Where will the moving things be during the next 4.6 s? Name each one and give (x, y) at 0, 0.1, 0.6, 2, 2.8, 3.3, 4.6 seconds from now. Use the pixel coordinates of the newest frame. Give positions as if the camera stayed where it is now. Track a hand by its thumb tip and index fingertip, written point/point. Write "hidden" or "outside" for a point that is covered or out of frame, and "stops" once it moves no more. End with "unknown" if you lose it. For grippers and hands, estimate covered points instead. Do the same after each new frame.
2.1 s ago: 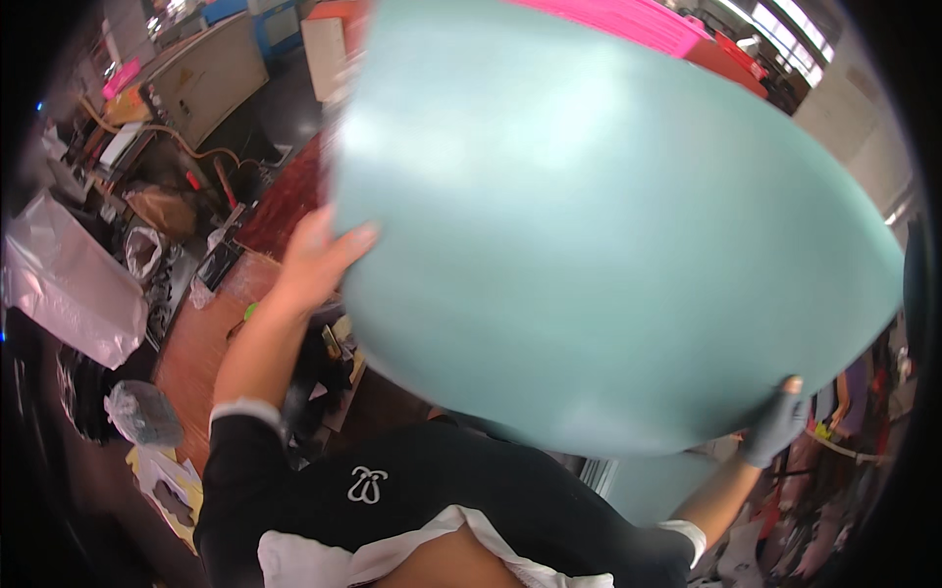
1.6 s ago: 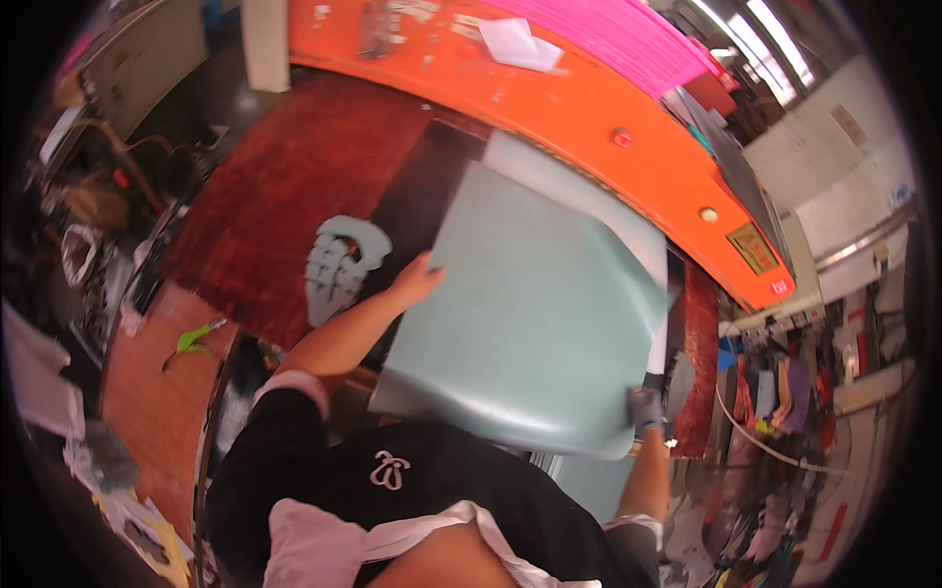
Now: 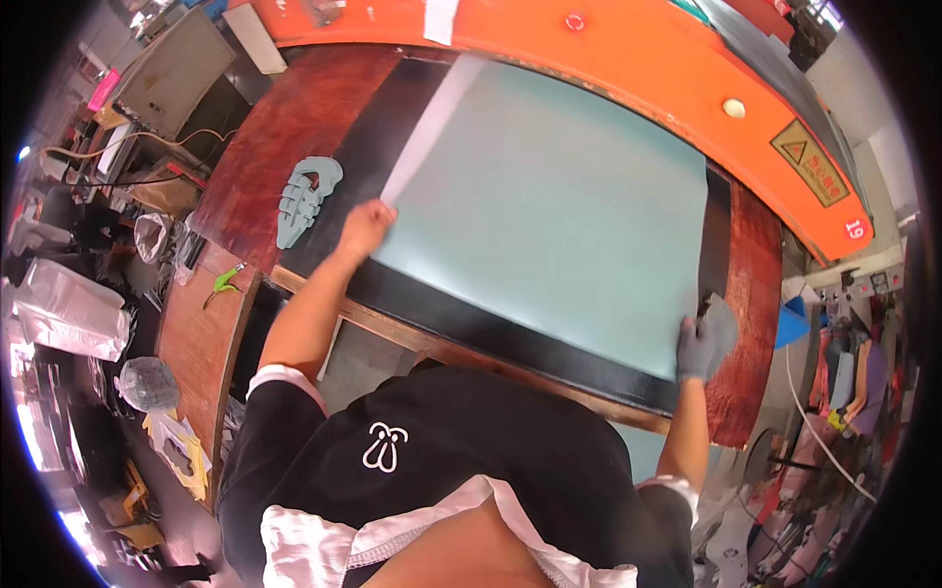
large teal sheet: (552, 213) (558, 183) (547, 191) (541, 208) (557, 200) stops
grey cutting die: (720, 331) (720, 331) (720, 331) (720, 331) (720, 331) (705, 330) (436, 200)
white cutting board: (545, 191) (545, 191) (536, 188) (536, 211) (555, 204) stops
left hand: (396, 214)/(385, 225) (401, 169)/(390, 178) (418, 159)/(412, 145) (379, 234)/(368, 244) (447, 264)/(447, 229) (519, 305)/(531, 270) (381, 242)/(389, 228)
right hand: (688, 320)/(690, 324) (689, 275)/(690, 280) (693, 272)/(696, 284) (674, 315)/(676, 333) (680, 315)/(702, 318) (681, 325)/(718, 326) (426, 217)/(469, 191)

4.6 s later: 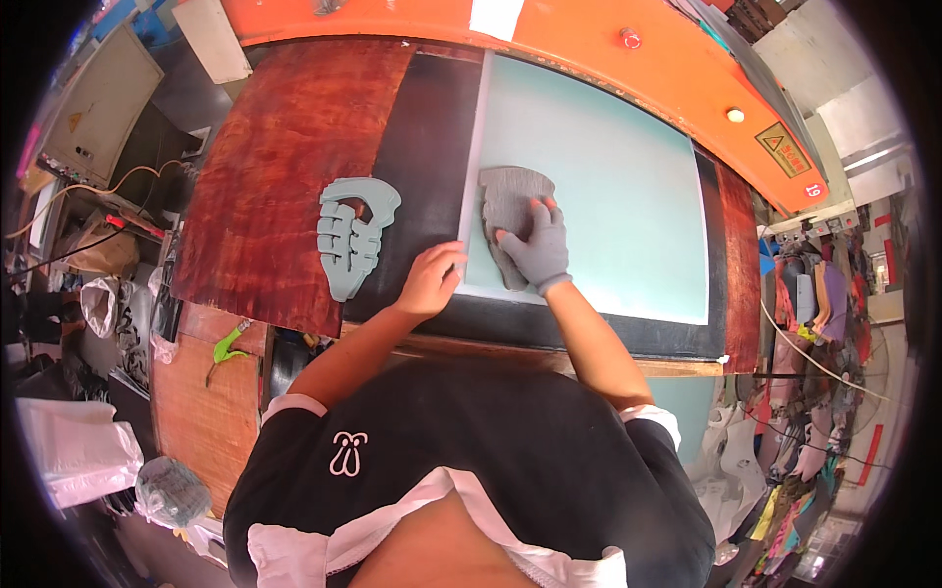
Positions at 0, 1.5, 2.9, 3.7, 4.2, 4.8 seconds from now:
large teal sheet: (596, 191) (596, 191) (596, 191) (583, 200) (577, 212) hidden
grey cutting die: (514, 218) (515, 217) (514, 196) (506, 183) (486, 194) hidden
wooden sliding table with black mat: (508, 213) (508, 213) (486, 229) (499, 215) (528, 216) (541, 220)
white cutting board: (593, 194) (593, 194) (593, 194) (580, 202) (576, 220) hidden
left hand: (457, 270)/(464, 253) (452, 172)/(450, 153) (455, 272)/(464, 251) (477, 303)/(475, 299) (474, 281)/(463, 284) (446, 230)/(435, 236)
right hand: (504, 236)/(540, 205) (519, 304)/(543, 265) (564, 335)/(577, 331) (569, 313)/(576, 309) (587, 284)/(589, 277) (681, 234)/(673, 236)

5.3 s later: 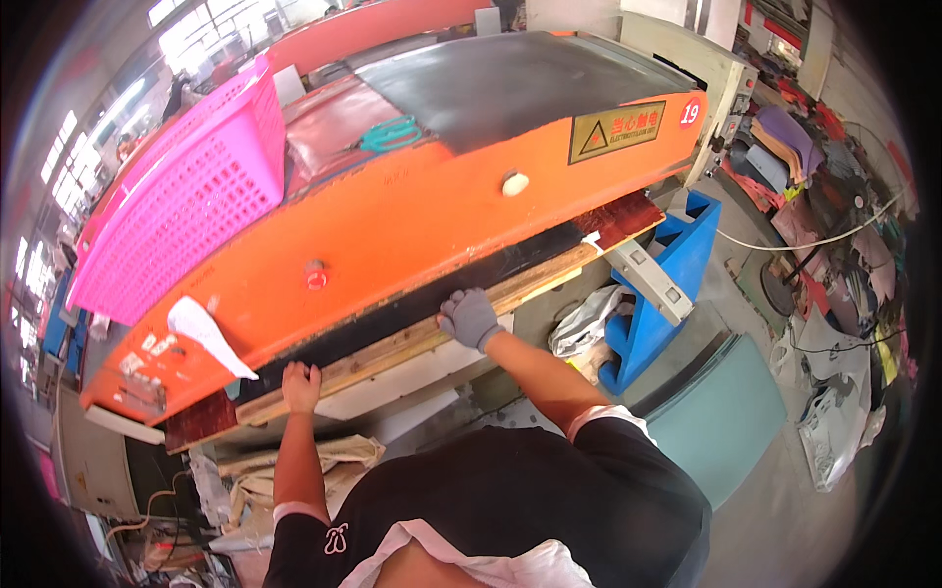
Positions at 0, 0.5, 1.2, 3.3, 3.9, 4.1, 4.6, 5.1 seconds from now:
large teal sheet: hidden (424, 323) (427, 356) (427, 356) (427, 356) (428, 373) (424, 390) (424, 390)
grey cutting die: hidden (310, 363) (353, 427) (414, 414) (405, 411) (402, 410) (413, 382) (415, 374)
wooden sliding table with black mat: (412, 312) (419, 368) (363, 435) (363, 435) (385, 435) (391, 441) stops
white cutting board: hidden (424, 331) (426, 361) (426, 361) (426, 361) (428, 377) (427, 394) (427, 394)
left hand: (314, 368)/(307, 378) (347, 443)/(338, 453) (385, 524)/(379, 521) (359, 500)/(351, 491) (374, 529)/(370, 530) (389, 527)/(382, 525) (439, 529)/(426, 507) (440, 524)/(428, 505)
right hand: (439, 319)/(450, 315) (488, 386)/(499, 388) (347, 465)/(357, 413) (451, 436)/(461, 412) (492, 492)/(497, 493) (474, 487)/(479, 478) (423, 450)/(432, 407) (428, 443)/(433, 401)

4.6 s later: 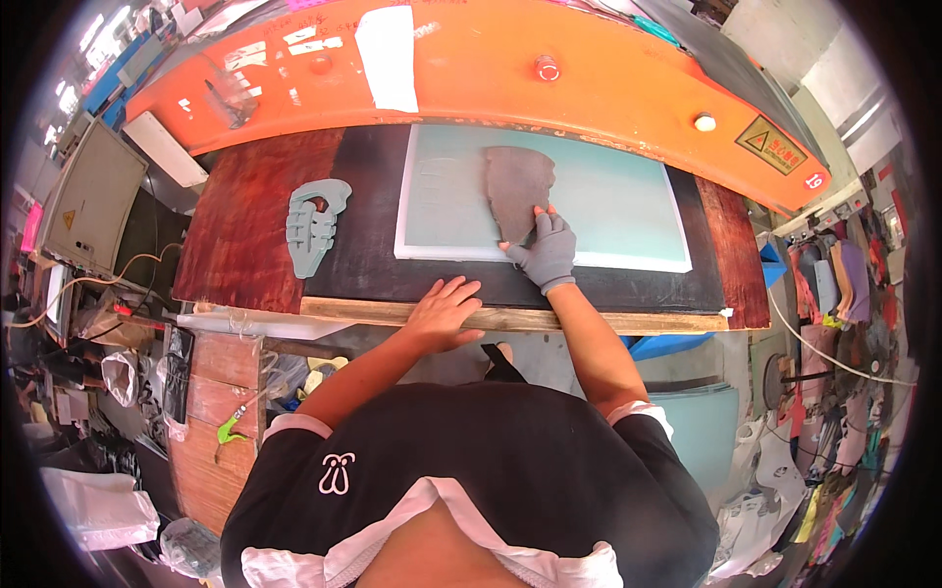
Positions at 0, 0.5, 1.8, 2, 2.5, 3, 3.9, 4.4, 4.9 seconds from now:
large teal sheet: (545, 191) (545, 191) hidden hidden hidden (585, 282) (540, 376) stops
grey cutting die: (518, 191) (523, 187) hidden hidden hidden (524, 254) (558, 377) (587, 374) (590, 378)
wooden sliding table with black mat: (478, 220) (479, 217) (567, 240) (570, 241) (565, 229) (550, 331) (476, 451) stops
white cutting board: (545, 196) (545, 196) hidden hidden hidden (585, 290) (539, 385) stops
left hand: (477, 335)/(475, 306) (480, 330)/(480, 304) (451, 280)/(441, 260) (447, 274)/(433, 253) (426, 256)/(418, 236) (471, 407)/(456, 383) (467, 487)/(472, 467) (464, 482)/(473, 465) (473, 480)/(477, 462)
right hand: (505, 247)/(540, 208) (512, 242)/(541, 206) (695, 206)/(684, 208) (583, 261)/(594, 261) (577, 252)/(583, 252) (605, 366)/(623, 354) (549, 416)/(564, 378) (560, 413)/(591, 374) (598, 410)/(625, 386)

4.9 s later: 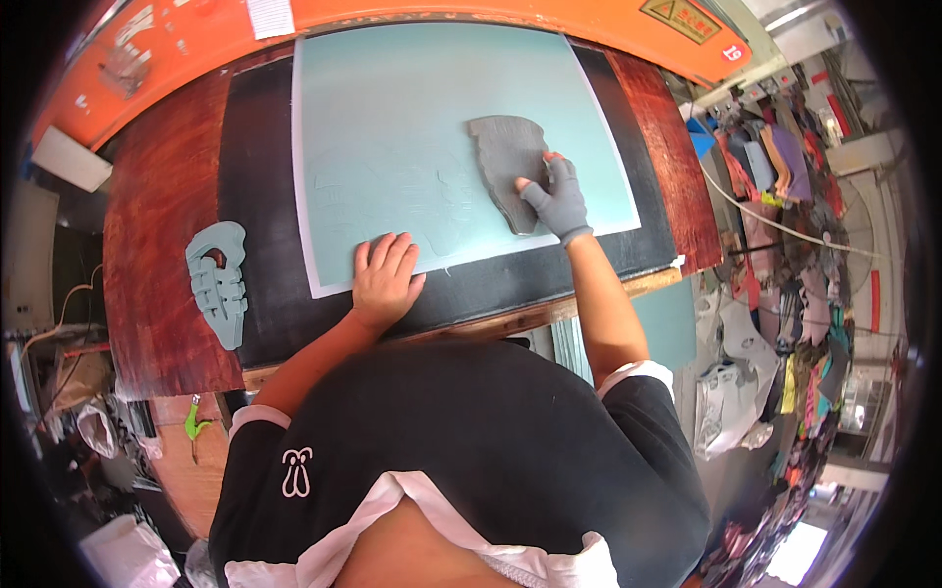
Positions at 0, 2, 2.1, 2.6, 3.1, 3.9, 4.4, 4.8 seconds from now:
large teal sheet: (453, 140) hidden (461, 165) (489, 255) (499, 296) stops
grey cutting die: (511, 168) hidden hidden (520, 249) (537, 312) (590, 302) stops
wooden sliding table with black mat: (412, 191) (486, 204) (486, 216) (496, 338) (523, 391) (523, 391) (523, 391) (539, 384)
white cutting board: (453, 144) hidden (462, 172) (489, 260) (498, 298) stops
left hand: (417, 280)/(414, 250) (430, 239)/(405, 226) (439, 252)/(412, 237) (488, 386)/(467, 374) (501, 400)/(495, 376) (500, 411)/(501, 394) (503, 429)/(508, 418) (474, 436)/(472, 436)
right hand: (522, 181)/(544, 159) (534, 197)/(537, 191) (538, 207)/(542, 204) (512, 289)/(544, 245) (518, 330)/(541, 281) (568, 320)/(589, 279) (589, 313)/(605, 282) (606, 382)/(611, 380)

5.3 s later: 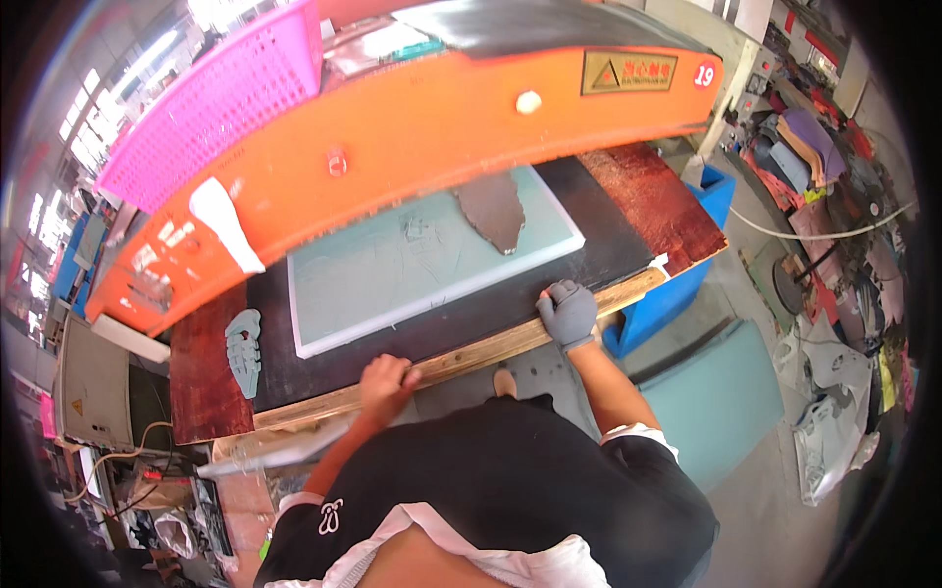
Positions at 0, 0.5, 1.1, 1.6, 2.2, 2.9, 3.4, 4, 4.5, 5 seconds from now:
large teal sheet: (427, 250) hidden hidden (418, 230) (437, 310) (437, 310) (447, 310) (443, 338) (430, 358) (413, 365)
grey cutting die: (490, 207) hidden hidden (478, 191) (531, 289) (622, 288) (660, 299) stops
wooden sliding table with black mat: (434, 287) (430, 248) (432, 248) (434, 277) (434, 331) stops
white cutting board: (427, 256) hidden hidden (425, 242) (447, 300) stops
teal slotted cut-out piece: hidden hidden hidden hidden hidden (364, 414) (364, 414) (366, 448) (361, 479) (356, 374)
left hand: (414, 373)/(406, 369) (380, 267)/(372, 271) (368, 260)/(362, 266) (401, 318)/(392, 324) (450, 454)/(441, 453) (465, 446)/(456, 421) (363, 443)/(332, 432) (342, 454)/(342, 455) (358, 470)/(372, 454) (371, 474)/(389, 464)
right hand: (543, 297)/(549, 297) (525, 123)/(520, 135) (491, 215)/(500, 218) (534, 265)/(539, 267) (511, 305)/(541, 259) (613, 284)/(627, 258) (606, 326)/(614, 309) (627, 331)/(632, 336) (427, 478)/(398, 449) (391, 306)/(390, 318)

